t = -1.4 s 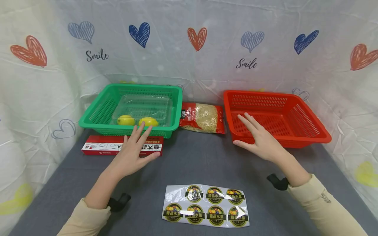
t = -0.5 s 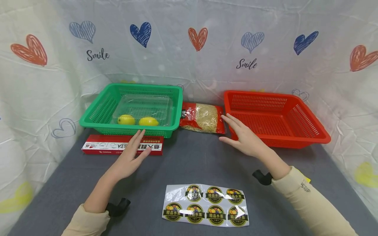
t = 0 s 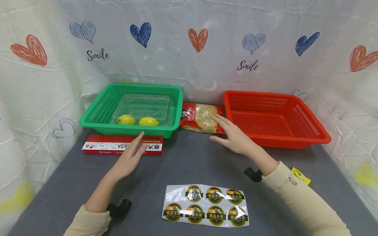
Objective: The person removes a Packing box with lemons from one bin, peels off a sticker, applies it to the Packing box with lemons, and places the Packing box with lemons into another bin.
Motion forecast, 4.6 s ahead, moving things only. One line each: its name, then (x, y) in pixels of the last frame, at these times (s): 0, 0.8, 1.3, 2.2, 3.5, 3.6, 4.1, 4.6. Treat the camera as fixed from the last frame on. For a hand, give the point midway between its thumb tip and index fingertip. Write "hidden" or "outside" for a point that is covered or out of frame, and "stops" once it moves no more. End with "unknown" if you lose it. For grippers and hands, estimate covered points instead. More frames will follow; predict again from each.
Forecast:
left hand: (144, 139) (140, 133) (137, 130) (139, 126) stops
right hand: (210, 128) (192, 125) (183, 125) (171, 122) (154, 117) (154, 115) (155, 112) (158, 109)

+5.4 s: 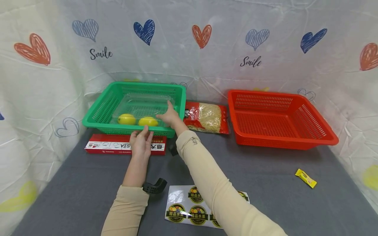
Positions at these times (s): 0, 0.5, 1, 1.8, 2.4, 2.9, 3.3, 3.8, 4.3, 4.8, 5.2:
clear plastic box with two lemons: (144, 109) (142, 110) (142, 109) (143, 105) (147, 101) (160, 103) (170, 107) (182, 109) (191, 115) (203, 125) (207, 132)
right hand: (161, 107) (157, 108) (157, 107) (161, 100) (171, 97) (187, 100) (197, 104) (208, 108) (219, 114) (231, 124) (237, 131)

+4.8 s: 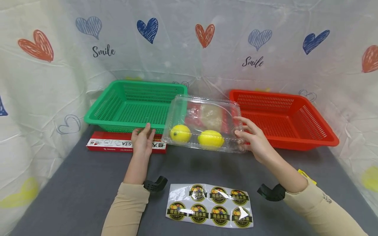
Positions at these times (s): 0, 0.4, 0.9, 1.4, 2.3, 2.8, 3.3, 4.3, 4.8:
clear plastic box with two lemons: (205, 124) (209, 131) (210, 142) (210, 153) (210, 160) (208, 157) (208, 153) (207, 151) (208, 150)
right hand: (233, 124) (239, 130) (240, 141) (239, 152) (238, 159) (235, 155) (233, 153) stops

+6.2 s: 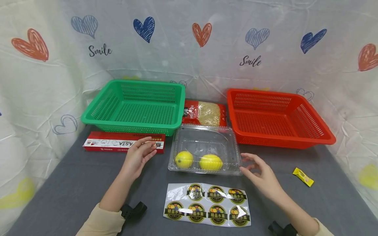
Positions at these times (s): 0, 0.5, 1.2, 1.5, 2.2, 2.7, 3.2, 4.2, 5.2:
left hand: (150, 140) (161, 164) (171, 179) (174, 183) (185, 195) (184, 196) (184, 196) (184, 197) (189, 188)
right hand: (239, 163) (228, 178) (208, 188) (203, 188) (195, 188) (193, 190) (193, 189) (197, 191) (201, 184)

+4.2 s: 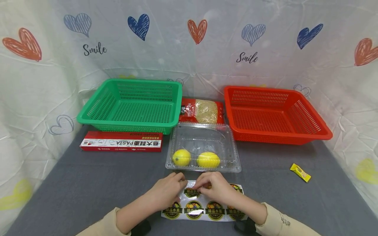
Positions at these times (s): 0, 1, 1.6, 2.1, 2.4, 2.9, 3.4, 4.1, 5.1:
round black and gold sticker: (192, 191) (196, 188) (199, 183) (197, 174) (199, 168) (202, 153) (203, 142) stops
left hand: (182, 195) (187, 186) (191, 184) (188, 176) (191, 168) (194, 154) (195, 142) stops
right hand: (195, 190) (199, 182) (201, 177) (204, 176) (205, 170) (208, 154) (209, 142) (207, 140) (206, 140)

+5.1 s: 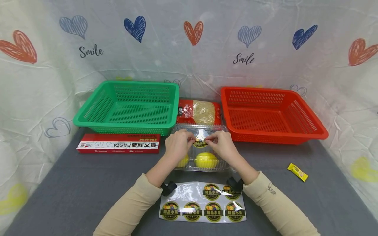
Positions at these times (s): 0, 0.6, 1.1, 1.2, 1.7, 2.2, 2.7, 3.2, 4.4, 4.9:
left hand: (194, 141) (196, 143) (195, 144) (194, 144) (182, 140) (173, 139) (171, 140) (174, 137) stops
right hand: (203, 141) (201, 144) (204, 142) (205, 141) (216, 139) (228, 139) (246, 139) (261, 138) (277, 132) (281, 132)

